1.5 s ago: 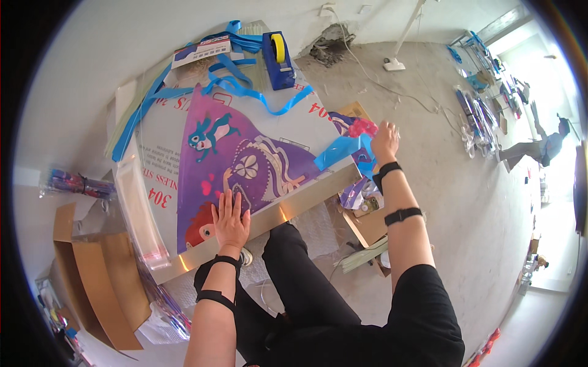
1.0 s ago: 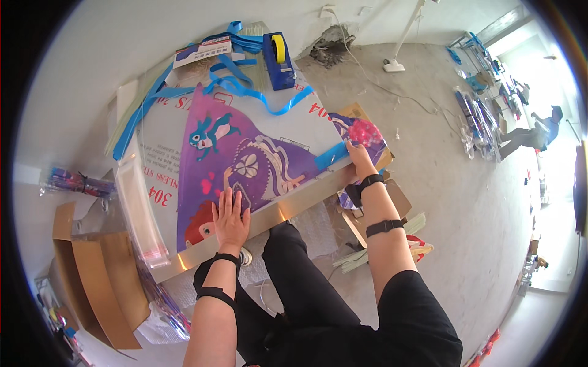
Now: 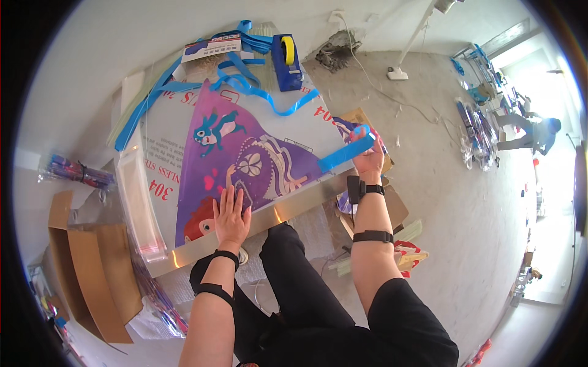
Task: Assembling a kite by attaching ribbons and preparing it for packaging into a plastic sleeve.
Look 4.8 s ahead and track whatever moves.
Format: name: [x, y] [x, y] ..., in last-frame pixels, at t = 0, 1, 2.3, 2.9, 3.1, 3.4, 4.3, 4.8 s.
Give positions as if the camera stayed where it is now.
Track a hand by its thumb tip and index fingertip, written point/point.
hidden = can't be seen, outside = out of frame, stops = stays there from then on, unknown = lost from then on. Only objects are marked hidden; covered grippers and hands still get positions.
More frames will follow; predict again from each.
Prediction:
blue ribbon kite tail: [349, 151] [358, 160] [339, 150] [412, 147] [412, 145] [399, 147] [346, 145] [342, 149]
right hand: [371, 136]/[362, 133] [386, 160]/[383, 155] [352, 132]/[344, 126] [491, 124]/[486, 119] [497, 133]/[491, 133] [468, 145]/[459, 163] [347, 146]/[346, 151] [356, 142]/[356, 140]

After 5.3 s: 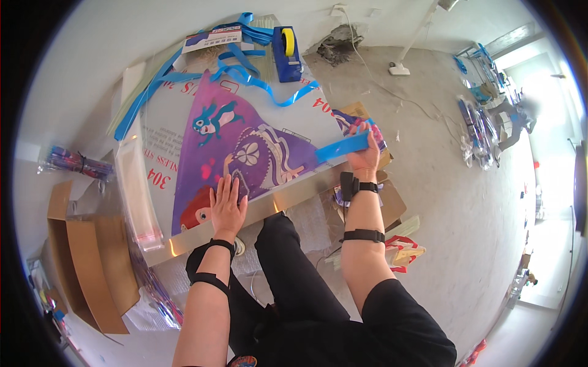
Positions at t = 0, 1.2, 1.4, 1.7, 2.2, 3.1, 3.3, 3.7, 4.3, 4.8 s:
blue ribbon kite tail: [345, 147] [312, 150] [315, 154] [300, 157] [286, 165] [285, 170] [287, 170] [292, 166] [289, 166] [286, 166]
left hand: [243, 199]/[235, 179] [280, 176]/[267, 148] [285, 179]/[270, 146] [272, 185]/[265, 157] [241, 198]/[236, 177] [232, 203]/[225, 183] [232, 203]/[226, 184] [230, 205]/[225, 187] [233, 201]/[225, 184] [235, 198]/[226, 181]
right hand: [369, 131]/[364, 125] [274, 160]/[271, 152] [279, 158]/[275, 151] [287, 152]/[281, 148] [297, 147]/[288, 145] [321, 144]/[315, 141] [336, 140]/[330, 136] [364, 121]/[359, 122] [297, 175]/[291, 176] [256, 173]/[254, 172]

